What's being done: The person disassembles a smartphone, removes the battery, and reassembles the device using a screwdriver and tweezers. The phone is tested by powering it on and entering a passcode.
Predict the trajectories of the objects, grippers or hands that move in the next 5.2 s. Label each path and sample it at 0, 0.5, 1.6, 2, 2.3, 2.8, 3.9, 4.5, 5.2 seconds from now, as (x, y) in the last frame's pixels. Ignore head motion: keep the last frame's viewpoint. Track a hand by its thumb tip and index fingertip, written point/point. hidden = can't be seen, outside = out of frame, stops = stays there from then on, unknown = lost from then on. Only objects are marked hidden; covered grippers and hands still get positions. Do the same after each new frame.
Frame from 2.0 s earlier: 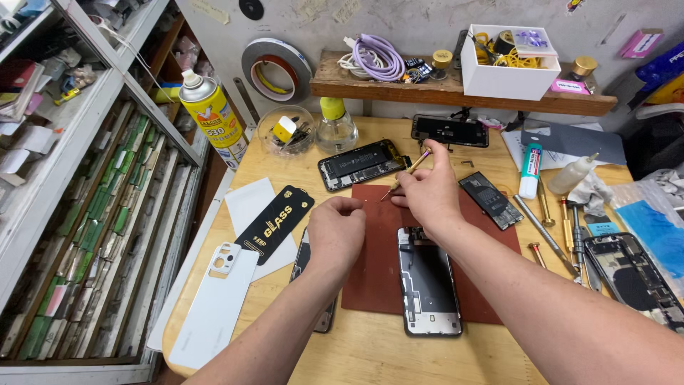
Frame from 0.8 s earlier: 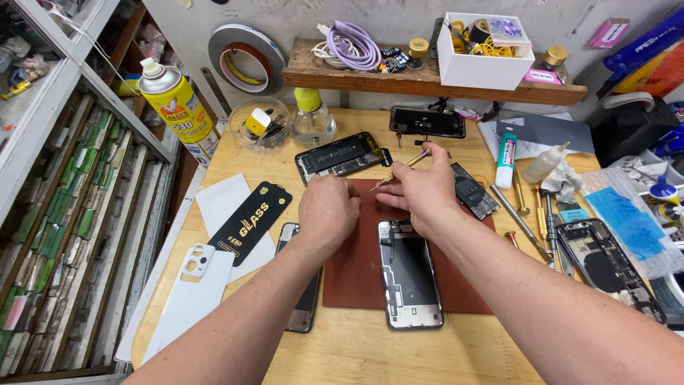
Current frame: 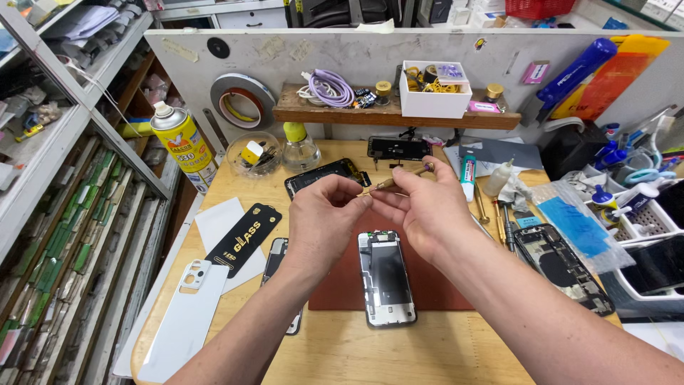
gold screwdriver with purple cap: (393, 182) (419, 178) (424, 174) (429, 175) (430, 178) (440, 207) (425, 211) (422, 211) (397, 213)
left hand: (368, 197)/(360, 197) (379, 205)/(373, 208) (382, 209)/(376, 211) (385, 210)/(380, 214) (389, 211)/(381, 209) (392, 287)/(379, 237) (403, 281)/(385, 237) stops
right hand: (398, 168)/(410, 154) (416, 174)/(443, 148) (417, 174)/(452, 137) (420, 175)/(453, 140) (423, 178)/(457, 145) (429, 214)/(459, 174) (416, 218)/(439, 181) (414, 220)/(436, 184) (395, 226)/(392, 191)

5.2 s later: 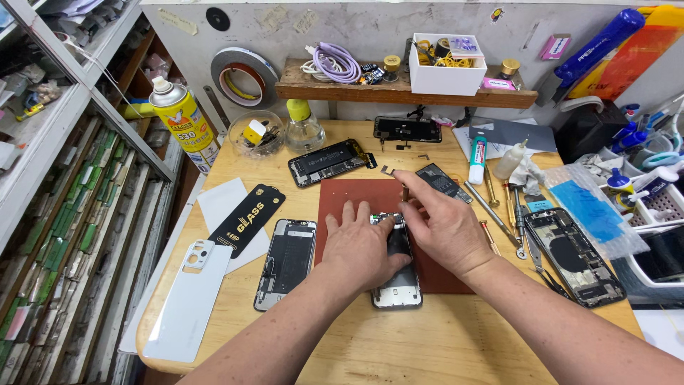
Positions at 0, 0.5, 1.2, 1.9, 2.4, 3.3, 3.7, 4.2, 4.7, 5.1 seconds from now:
gold screwdriver with purple cap: (405, 195) (402, 190) (409, 190) (409, 189) (410, 188) (384, 166) (377, 170) (401, 164) (418, 165) (423, 168)
left hand: (407, 263)/(391, 218) (408, 261)/(390, 220) (407, 261)/(392, 218) (404, 261)/(392, 220) (405, 262)/(393, 220) (333, 199)/(331, 200) (333, 201)/(331, 200) (369, 190)/(359, 189) (378, 196)/(369, 200) (380, 201)/(373, 206)
right hand: (402, 208)/(400, 172) (398, 200)/(394, 170) (401, 195)/(402, 174) (407, 190)/(402, 167) (406, 193)/(404, 167) (378, 168)/(400, 140) (371, 170)/(392, 144) (396, 160)/(420, 138) (411, 163)/(440, 132) (415, 168)/(442, 135)

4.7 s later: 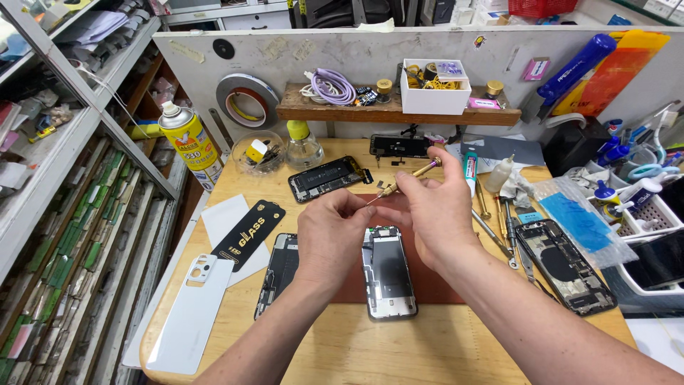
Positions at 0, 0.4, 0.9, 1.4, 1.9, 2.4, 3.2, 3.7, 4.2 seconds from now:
gold screwdriver with purple cap: (408, 179) (412, 181) (412, 184) (412, 185) (419, 196) (407, 198) (391, 204) (390, 205) (381, 206)
left hand: (371, 208)/(363, 212) (373, 212)/(367, 218) (373, 213)/(368, 218) (376, 216)/(364, 213) (401, 286)/(386, 234) (414, 285)/(381, 234) (411, 278)/(378, 233) (411, 275)/(379, 234) (410, 277)/(376, 225)
right hand: (401, 177)/(428, 148) (405, 181)/(429, 151) (406, 182)/(430, 153) (408, 185)/(433, 154) (416, 202)/(426, 164) (406, 203)/(421, 166) (389, 211)/(395, 176) (390, 211)/(394, 176) (377, 218)/(376, 186)

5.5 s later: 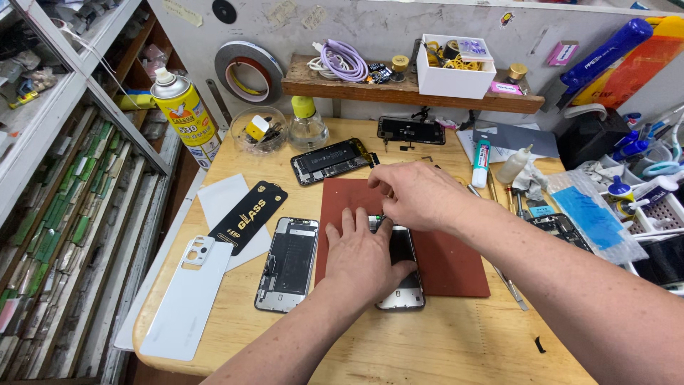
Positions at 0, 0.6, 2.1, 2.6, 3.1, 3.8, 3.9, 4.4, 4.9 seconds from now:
gold screwdriver with purple cap: (388, 197) (386, 206) (378, 169) (393, 176) (412, 176) (419, 172) stops
left hand: (412, 271)/(384, 214) (412, 272)/(382, 220) (329, 200)/(324, 199) (358, 196)/(352, 194) (372, 200)/(368, 202) stops
right hand: (387, 199)/(374, 183) (386, 200)/(384, 181) (375, 163)/(396, 148) (393, 163)/(414, 155) (409, 165)/(430, 149) (417, 162)/(444, 136) (419, 161)/(449, 134) stops

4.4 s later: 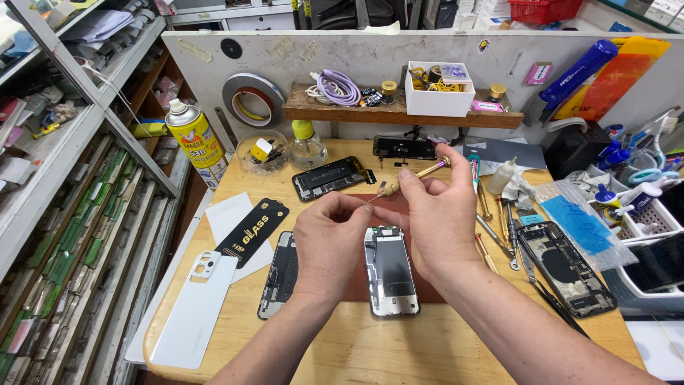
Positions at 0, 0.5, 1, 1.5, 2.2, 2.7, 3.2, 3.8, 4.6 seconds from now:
gold screwdriver with purple cap: (411, 179) (411, 181) (412, 181) (412, 182) (415, 184) (415, 185) (415, 188) (435, 190) (428, 205)
left hand: (365, 208)/(365, 212) (369, 208)/(367, 213) (371, 208)/(367, 214) (371, 208)/(365, 214) (374, 211)/(369, 216) (375, 212)/(370, 219) (375, 215)/(372, 222) (409, 277)/(387, 228) (411, 276)/(388, 237)
right hand: (405, 172)/(434, 145) (408, 173)/(436, 148) (408, 175)/(434, 148) (407, 176)/(435, 150) (411, 178)/(438, 151) (409, 180)/(436, 155) (412, 181)/(437, 156) (426, 194)/(451, 158) (421, 207)/(442, 178)

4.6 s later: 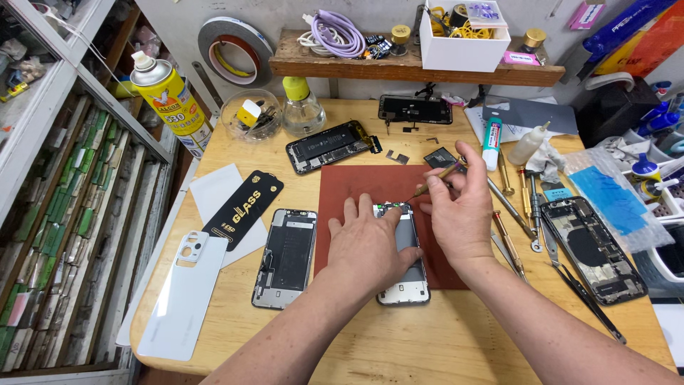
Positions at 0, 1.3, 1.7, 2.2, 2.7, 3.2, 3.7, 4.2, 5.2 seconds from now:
gold screwdriver with purple cap: (438, 178) (412, 176) (411, 176) (410, 183) (486, 174) (540, 244) (527, 241) (513, 238) (513, 238)
rose-gold screwdriver with red cap: (508, 242) (508, 242) (508, 242) (508, 242) (508, 242) (508, 242) (490, 188) (337, 171) (339, 168)
left hand: (417, 258)/(392, 213) (416, 255)/(397, 213) (414, 252)/(398, 211) (412, 251)/(396, 214) (407, 247)/(391, 212) (365, 217)/(358, 206) (333, 225)/(337, 220) (369, 242)/(364, 237) (344, 196)/(338, 192)
right hand: (431, 180)/(457, 146) (413, 184)/(405, 166) (414, 182)/(406, 161) (416, 182)/(403, 158) (492, 174)/(493, 173) (518, 237)/(523, 235) (477, 175)/(495, 156) (363, 168)/(386, 127) (377, 157)/(411, 133)

